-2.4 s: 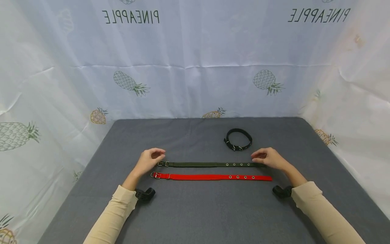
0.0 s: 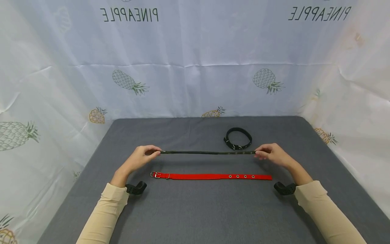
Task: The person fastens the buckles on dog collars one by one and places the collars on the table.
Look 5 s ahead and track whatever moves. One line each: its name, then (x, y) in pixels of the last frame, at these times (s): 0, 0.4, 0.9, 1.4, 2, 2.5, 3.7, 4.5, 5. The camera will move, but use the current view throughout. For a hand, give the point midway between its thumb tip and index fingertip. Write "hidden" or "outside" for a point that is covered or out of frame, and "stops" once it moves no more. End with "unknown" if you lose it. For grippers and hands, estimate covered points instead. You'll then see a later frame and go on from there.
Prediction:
olive green dog collar: (208, 152) (209, 149) (210, 146) (211, 145) (212, 144) (212, 154) (212, 175) (210, 173) (210, 166)
left hand: (159, 155) (160, 152) (162, 151) (165, 146) (170, 143) (173, 141) (193, 142) (196, 141) (199, 147)
right hand: (257, 155) (259, 151) (261, 146) (261, 141) (256, 137) (251, 137) (222, 143) (212, 144) (212, 147)

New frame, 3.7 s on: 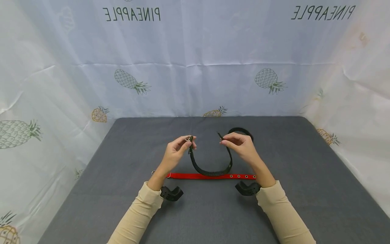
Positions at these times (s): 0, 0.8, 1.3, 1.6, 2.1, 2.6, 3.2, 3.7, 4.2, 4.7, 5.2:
olive green dog collar: (213, 174) (211, 173) (211, 166) (210, 165) (209, 165) (208, 169) (210, 170) (207, 167) (206, 170) stops
left hand: (194, 142) (197, 140) (200, 146) (201, 148) (203, 151) (205, 153) (205, 150) (204, 151) (204, 151) (204, 150) (202, 148)
right hand: (223, 143) (213, 144) (213, 147) (212, 148) (210, 151) (204, 150) (209, 148) (207, 150) stops

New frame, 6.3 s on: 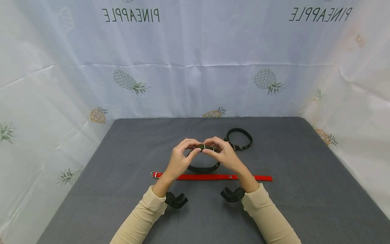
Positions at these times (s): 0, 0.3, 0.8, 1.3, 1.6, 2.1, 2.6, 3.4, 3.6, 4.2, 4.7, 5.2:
left hand: (201, 149) (198, 147) (191, 141) (186, 138) (187, 138) (199, 147) (202, 152) stops

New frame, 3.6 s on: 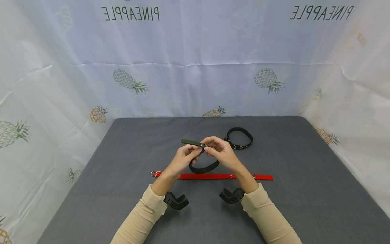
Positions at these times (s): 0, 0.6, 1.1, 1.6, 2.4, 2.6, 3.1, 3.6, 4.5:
olive green dog collar: (203, 171) (202, 170) (202, 169) (202, 168) (199, 163) stops

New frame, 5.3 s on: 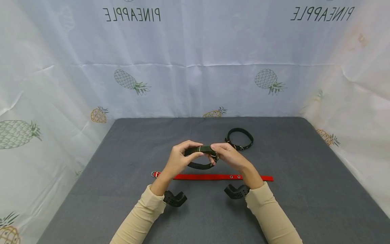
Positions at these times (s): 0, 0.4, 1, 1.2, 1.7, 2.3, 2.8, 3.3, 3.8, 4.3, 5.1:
olive green dog collar: (200, 166) (200, 165) (200, 163) (198, 162) (199, 161) (201, 160) (203, 155) (204, 145) (203, 135) (202, 133) (201, 130)
left hand: (203, 152) (204, 154) (200, 147) (195, 142) (192, 140) (195, 143) (190, 144) (181, 148) (176, 152) (175, 155) (174, 157)
right hand: (209, 152) (211, 155) (211, 148) (212, 146) (215, 144) (215, 145) (216, 141) (213, 135) (208, 133) (205, 135) (204, 138)

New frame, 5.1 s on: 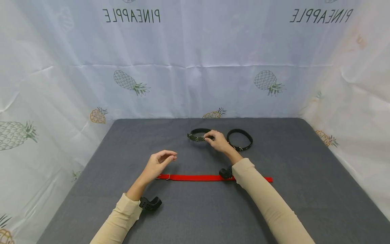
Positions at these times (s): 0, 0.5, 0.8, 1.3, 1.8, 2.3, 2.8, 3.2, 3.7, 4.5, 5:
red dog collar: (211, 178) (211, 178) (211, 178) (211, 178) (211, 178) (211, 178) (211, 178) (211, 178) (211, 178) (211, 169) (212, 157)
left hand: (174, 158) (174, 156) (174, 157) (174, 156) (172, 156) (167, 163) (163, 175) (162, 181) (161, 180) (162, 170) (162, 160)
right hand: (204, 139) (203, 143) (203, 145) (202, 147) (207, 146) (226, 156) (247, 171) (253, 180) (256, 182) (259, 171) (264, 159)

